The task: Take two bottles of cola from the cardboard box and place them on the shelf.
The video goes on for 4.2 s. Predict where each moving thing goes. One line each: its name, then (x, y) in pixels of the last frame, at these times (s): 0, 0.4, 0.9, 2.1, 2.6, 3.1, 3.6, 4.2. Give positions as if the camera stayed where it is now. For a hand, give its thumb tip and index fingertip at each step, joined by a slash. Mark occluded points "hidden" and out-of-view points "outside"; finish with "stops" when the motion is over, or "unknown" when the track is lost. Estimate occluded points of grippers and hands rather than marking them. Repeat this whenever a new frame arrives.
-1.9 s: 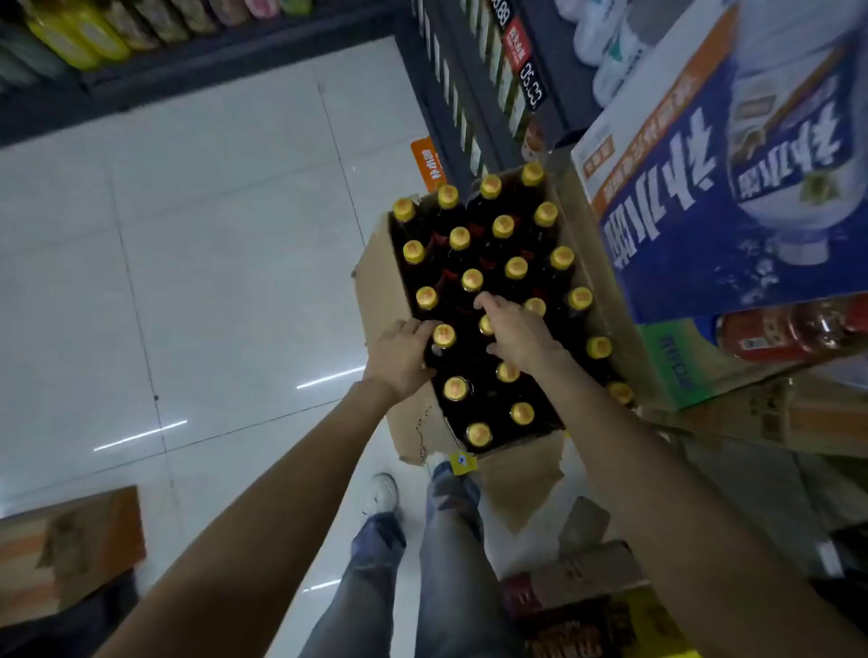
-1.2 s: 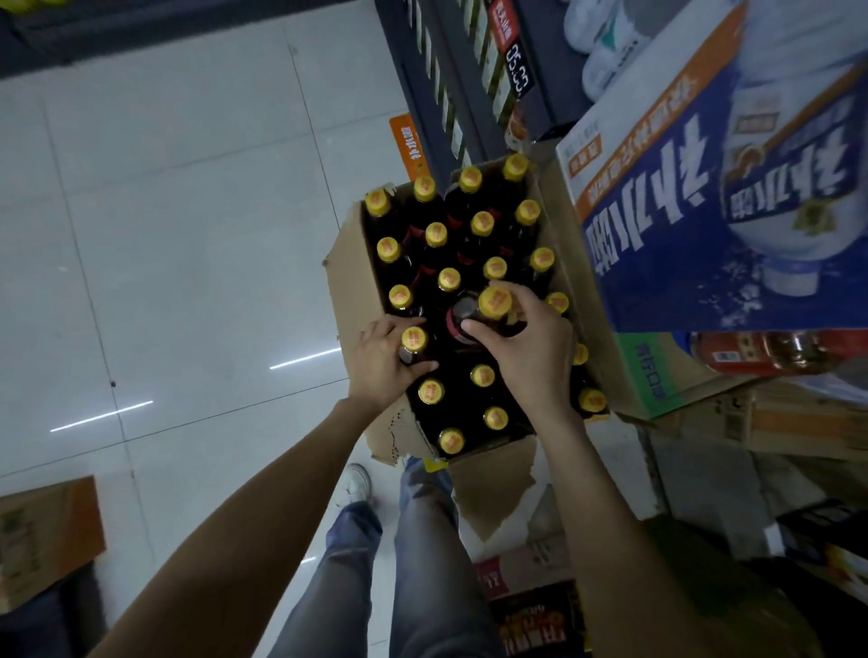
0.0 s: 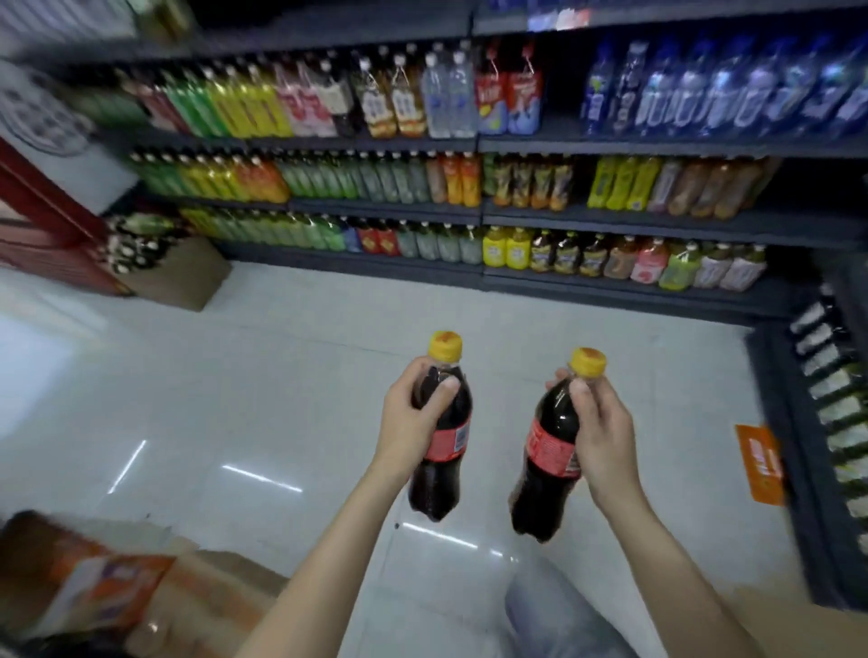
yellow-capped cola bottle: (441, 431) (335, 137) outside outside outside outside stops
yellow-capped cola bottle: (555, 448) (425, 151) outside outside outside outside stops
left hand: (455, 380)/(456, 380) (370, 136)/(341, 113) outside outside outside outside (483, 132)/(495, 128) (714, 378)/(727, 386)
right hand: (572, 383)/(553, 376) (425, 110)/(428, 120) outside outside outside outside (508, 165)/(525, 151) (759, 538)/(777, 541)

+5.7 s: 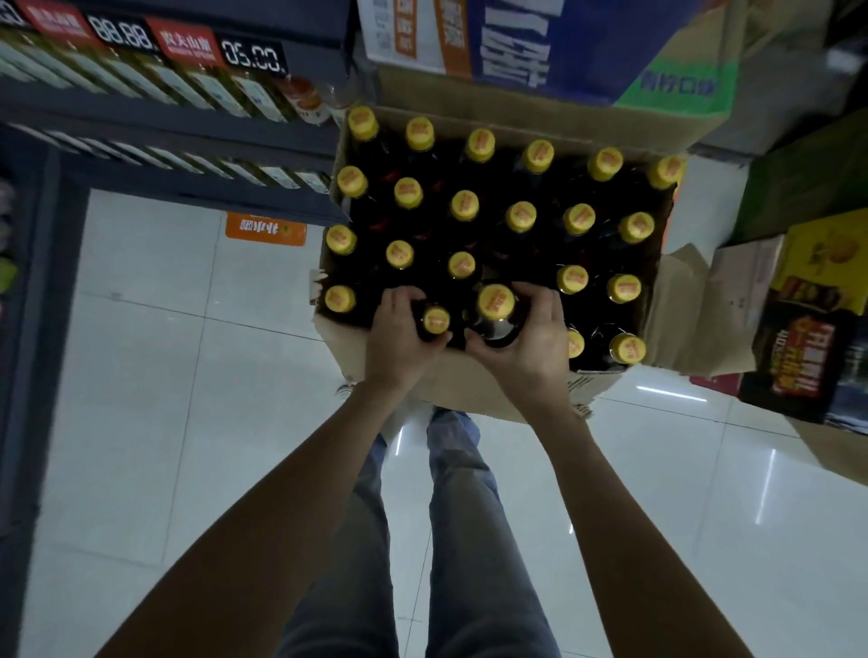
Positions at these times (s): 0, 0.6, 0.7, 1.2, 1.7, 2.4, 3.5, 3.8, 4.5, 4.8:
yellow-capped cola bottle: (434, 317) (401, 324) (342, 341) hidden hidden hidden hidden hidden hidden hidden
yellow-capped cola bottle: (495, 312) (559, 295) (584, 286) hidden hidden hidden hidden hidden hidden hidden
left hand: (450, 336)/(422, 298) (434, 334)/(391, 286) (391, 347)/(342, 290) outside outside unknown
right hand: (470, 332)/(515, 288) (511, 311)/(580, 252) (524, 298)/(608, 222) outside outside unknown

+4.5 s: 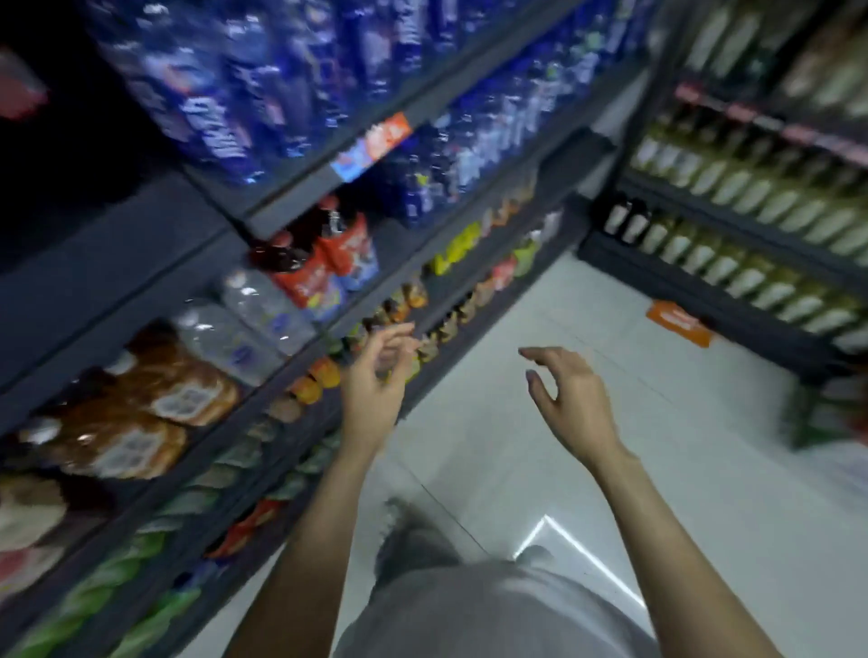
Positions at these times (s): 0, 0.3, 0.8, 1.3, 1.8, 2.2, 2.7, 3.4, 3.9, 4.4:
yellow-capped cola bottle: outside outside outside outside outside outside outside outside (87, 418) outside
yellow-capped cola bottle: outside outside outside outside outside outside outside outside (334, 257) (47, 136)
left hand: (411, 341)/(414, 328) (606, 432)/(607, 424) (860, 397)/(853, 397) outside outside outside outside outside (167, 372)/outside outside
right hand: (532, 370)/(522, 353) (771, 512)/(776, 485) outside outside outside outside outside outside (327, 313)/(309, 197) (32, 174)/(44, 85)

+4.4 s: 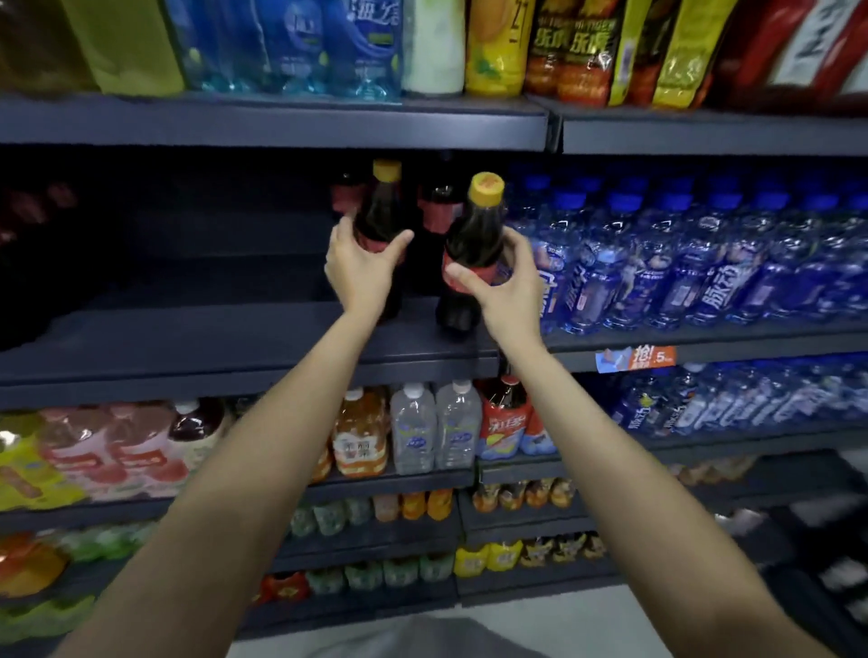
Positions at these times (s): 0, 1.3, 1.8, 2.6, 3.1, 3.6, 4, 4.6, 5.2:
yellow-capped cola bottle: (381, 237) (385, 216) stops
yellow-capped cola bottle: (471, 258) (465, 238) stops
left hand: (409, 228)/(357, 210) (450, 315)/(436, 285) outside outside outside unknown
right hand: (448, 271)/(490, 234) (514, 360)/(528, 318) outside unknown

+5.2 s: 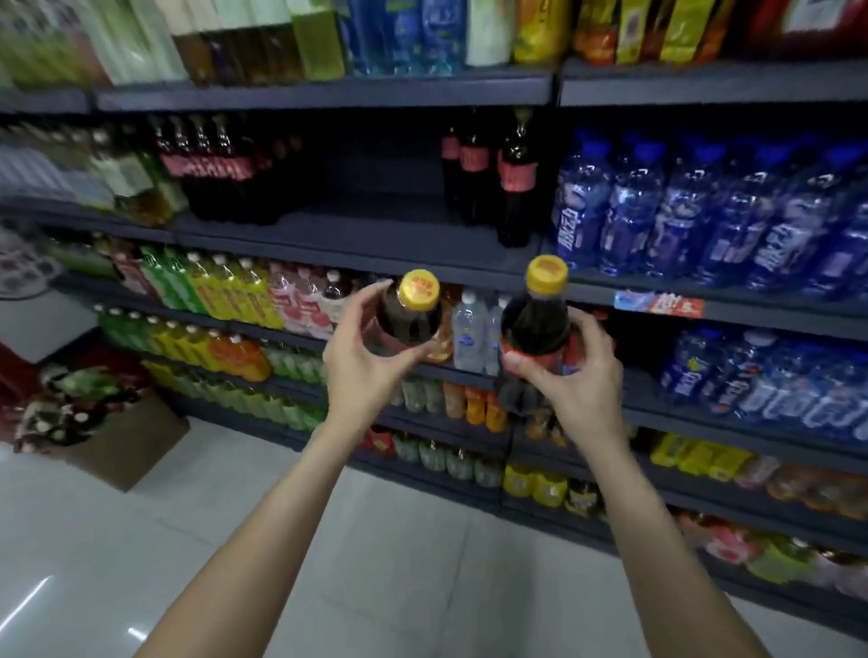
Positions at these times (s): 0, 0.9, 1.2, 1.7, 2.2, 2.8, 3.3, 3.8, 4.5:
yellow-capped cola bottle: (410, 315) (404, 151) (415, 151) stops
yellow-capped cola bottle: (534, 339) (462, 180) (462, 179) (442, 169) stops
left hand: (439, 343)/(395, 286) (422, 146)/(398, 143) (424, 173)/(404, 147) (424, 184)/(404, 162) (468, 261)/(479, 262) outside unknown
right hand: (505, 355)/(546, 312) (433, 169)/(475, 161) (435, 206)/(474, 175) (425, 201)/(457, 172) (524, 304)/(532, 307) outside unknown

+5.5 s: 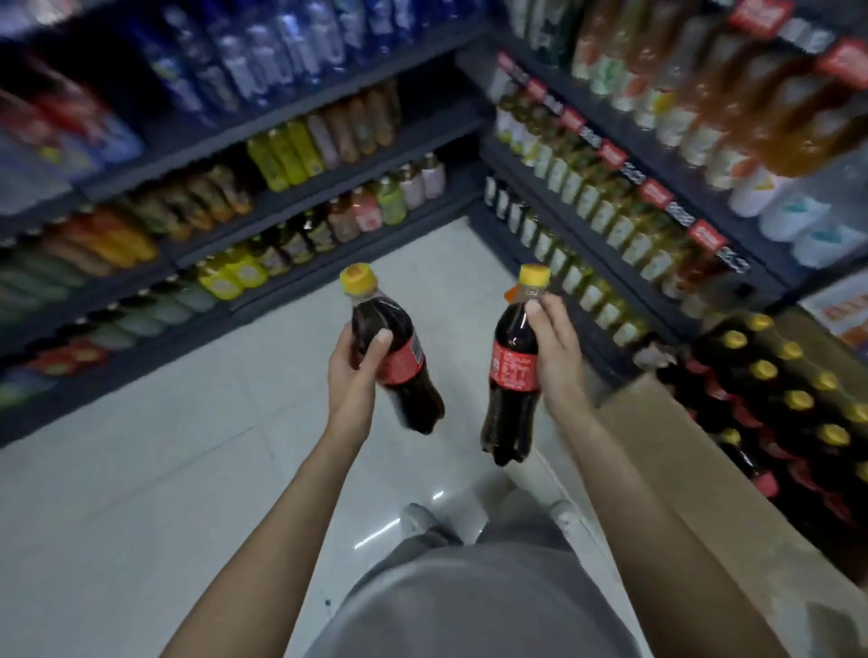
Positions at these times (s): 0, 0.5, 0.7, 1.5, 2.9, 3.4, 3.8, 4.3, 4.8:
yellow-capped cola bottle: (396, 355) outside outside outside outside hidden hidden hidden hidden
yellow-capped cola bottle: (515, 369) (55, 291) outside outside outside hidden hidden hidden hidden
yellow-capped cola bottle: (754, 469) (754, 469) (754, 469) (754, 469) (754, 469) (754, 469) (754, 469) (754, 469) (697, 414)
yellow-capped cola bottle: (855, 520) (855, 520) (855, 520) (855, 520) (855, 520) (855, 520) (855, 520) (855, 520) (765, 467)
left hand: (392, 332)/(390, 317) outside outside outside outside (87, 267)/(93, 252) (300, 328)/(312, 326) (600, 370)/(613, 369) (715, 404)/(723, 393)
right hand: (527, 308)/(518, 303) (4, 248)/(28, 237) outside outside outside (131, 297)/(149, 279) (346, 452)/(373, 447) (692, 514)/(701, 499) (781, 479)/(791, 459)

